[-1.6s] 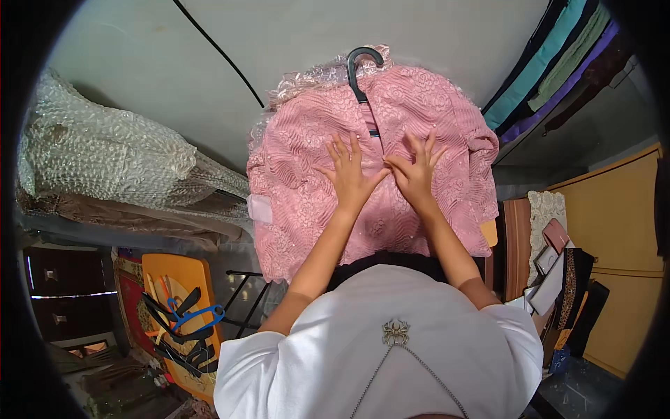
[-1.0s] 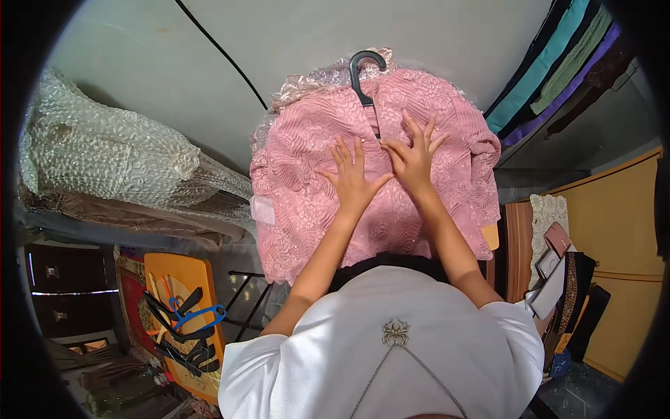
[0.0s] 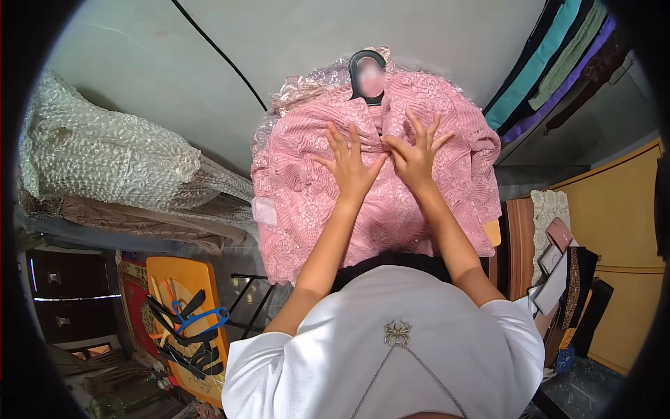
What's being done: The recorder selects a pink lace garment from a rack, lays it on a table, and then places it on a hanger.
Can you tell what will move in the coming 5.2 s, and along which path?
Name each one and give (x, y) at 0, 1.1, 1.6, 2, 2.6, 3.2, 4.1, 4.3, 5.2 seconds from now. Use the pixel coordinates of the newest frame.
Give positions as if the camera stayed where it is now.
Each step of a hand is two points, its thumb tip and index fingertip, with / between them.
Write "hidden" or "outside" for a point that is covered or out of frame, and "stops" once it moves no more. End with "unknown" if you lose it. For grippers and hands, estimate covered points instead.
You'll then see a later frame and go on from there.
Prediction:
right hand: (386, 146)/(383, 142) (384, 106)/(380, 101) (381, 104)/(382, 102) (430, 75)/(428, 72) (404, 90)/(410, 69) (380, 140)/(378, 132) (384, 129)/(382, 124) (384, 127)/(383, 124) (374, 103)/(374, 101)

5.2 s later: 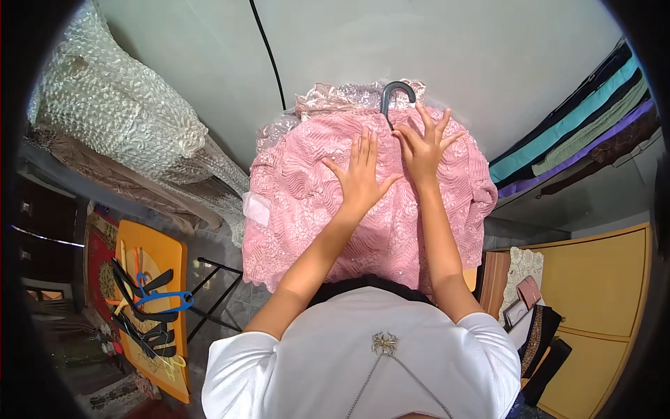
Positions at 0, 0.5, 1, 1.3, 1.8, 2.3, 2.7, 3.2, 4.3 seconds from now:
pink lace top: (385, 205) (385, 205) (385, 205) (387, 197) (398, 194) (397, 192) (398, 194) (396, 195) (394, 199)
black plastic hanger: (385, 111) (385, 111) (384, 116) (396, 94) (403, 79) (391, 87) (391, 87) (392, 88) (394, 94)
left hand: (396, 176)/(371, 134) (397, 176)/(371, 135) (394, 185)/(368, 146) (387, 172)/(363, 130) (341, 96)/(324, 95) (336, 107)/(345, 86) (349, 102)/(344, 93) (343, 101)/(335, 96) (413, 167)/(421, 144)
right hand: (396, 133)/(396, 131) (393, 120)/(394, 118) (396, 94)/(396, 81) (415, 60)/(413, 50) (422, 46)/(420, 31) (411, 170)/(407, 148) (389, 178)/(382, 158) (445, 126)/(459, 105) (417, 210)/(425, 189)

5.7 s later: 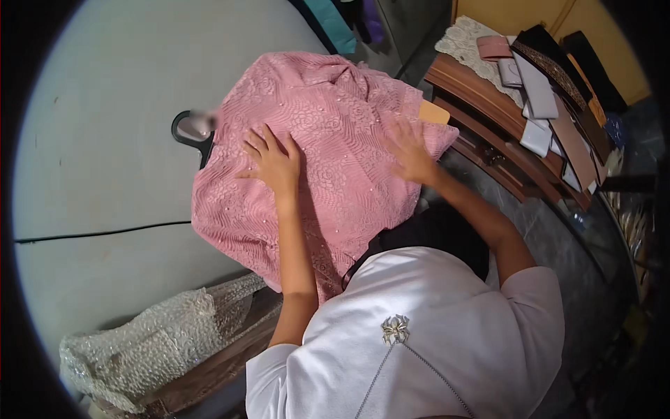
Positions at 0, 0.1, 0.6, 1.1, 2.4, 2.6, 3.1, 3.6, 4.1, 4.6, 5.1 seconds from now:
pink lace top: (319, 168) (328, 164) (329, 168) (328, 174) (329, 169) (327, 165) (328, 160) (329, 160) (333, 159) (327, 171) (324, 155)
left hand: (294, 131)/(269, 118) (327, 132)/(303, 113) (363, 151)/(354, 127) (362, 152)/(351, 127) (377, 144)/(371, 125) (343, 84)/(330, 72) (324, 85)/(319, 82) (323, 98)/(325, 97) (322, 124)/(321, 113) (307, 90)/(287, 70) (299, 124)/(285, 102)
right hand: (392, 165)/(385, 140) (395, 196)/(380, 182) (395, 207)/(379, 188) (405, 216)/(387, 209) (434, 116)/(431, 104) (400, 110)/(396, 101) (359, 106)/(362, 86) (445, 81)/(435, 67) (367, 116)/(366, 87) (438, 117)/(444, 98) (340, 128)/(331, 94)

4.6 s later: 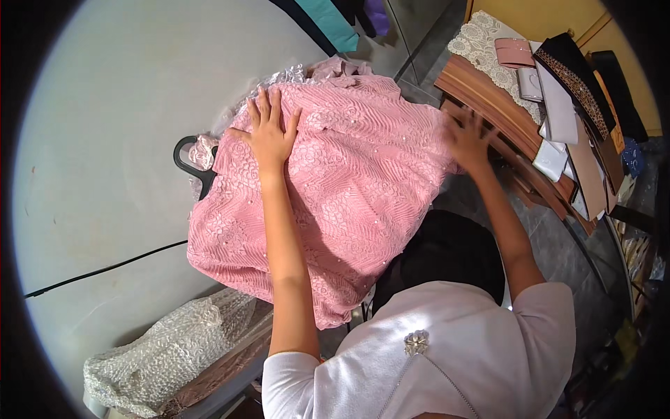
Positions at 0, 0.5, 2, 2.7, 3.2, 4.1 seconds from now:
pink lace top: (325, 197) (319, 192) (306, 221) (311, 237) (325, 223) (345, 216)
left hand: (300, 110)/(277, 87) (291, 156)/(274, 133) (345, 284)/(339, 285) (344, 291)/(333, 289) (362, 296)/(348, 289) (394, 277)/(377, 272)
right hand: (443, 134)/(451, 112) (336, 162)/(324, 123) (328, 256)/(304, 256) (330, 249)/(307, 242) (405, 285)/(385, 290) (406, 253)/(382, 263)

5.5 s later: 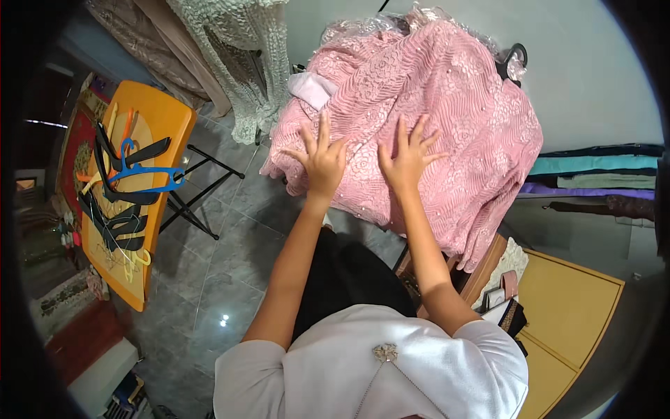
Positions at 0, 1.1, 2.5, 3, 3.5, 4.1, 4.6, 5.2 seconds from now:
pink lace top: (424, 136) (413, 150) (404, 147) (404, 141) (411, 144) (424, 140) (444, 136) (446, 143)
left hand: (345, 145)/(344, 137) (323, 165)/(325, 157) (296, 172)/(288, 155) (292, 168)/(279, 150) (312, 163)/(302, 144) (326, 153)/(316, 130) (366, 130)/(364, 100) (446, 90)/(459, 67)
right hand: (381, 141)/(401, 116) (441, 123)/(433, 104) (345, 136)/(331, 116) (332, 181)/(318, 170) (348, 200)/(330, 186) (367, 168)/(351, 152) (381, 185)/(369, 165) (459, 127)/(466, 107)

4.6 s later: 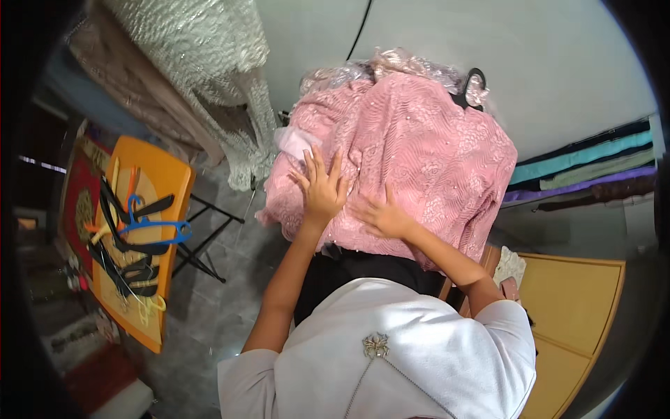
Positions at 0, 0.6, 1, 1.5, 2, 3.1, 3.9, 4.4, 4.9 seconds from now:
pink lace top: (417, 170) (419, 177) (423, 175) (431, 175) (436, 176) (423, 278) (391, 390) (375, 409) (360, 412)
black plastic hanger: (462, 98) (462, 98) (465, 96) (467, 104) (466, 99) (460, 273) outside outside outside
left hand: (345, 178)/(339, 151) (412, 128)/(421, 104) (436, 103)/(441, 85) (426, 123)/(431, 121) (417, 107)/(420, 86) (362, 263)/(356, 256) (390, 324)/(412, 322) (370, 371)/(360, 367) (335, 385)/(315, 378)
right hand: (366, 223)/(353, 206) (430, 159)/(434, 138) (467, 125)/(476, 112) (461, 128)/(463, 125) (480, 98)/(480, 73) (441, 235)/(489, 228) (420, 390)/(409, 394) outside/(419, 408) outside/(412, 411)

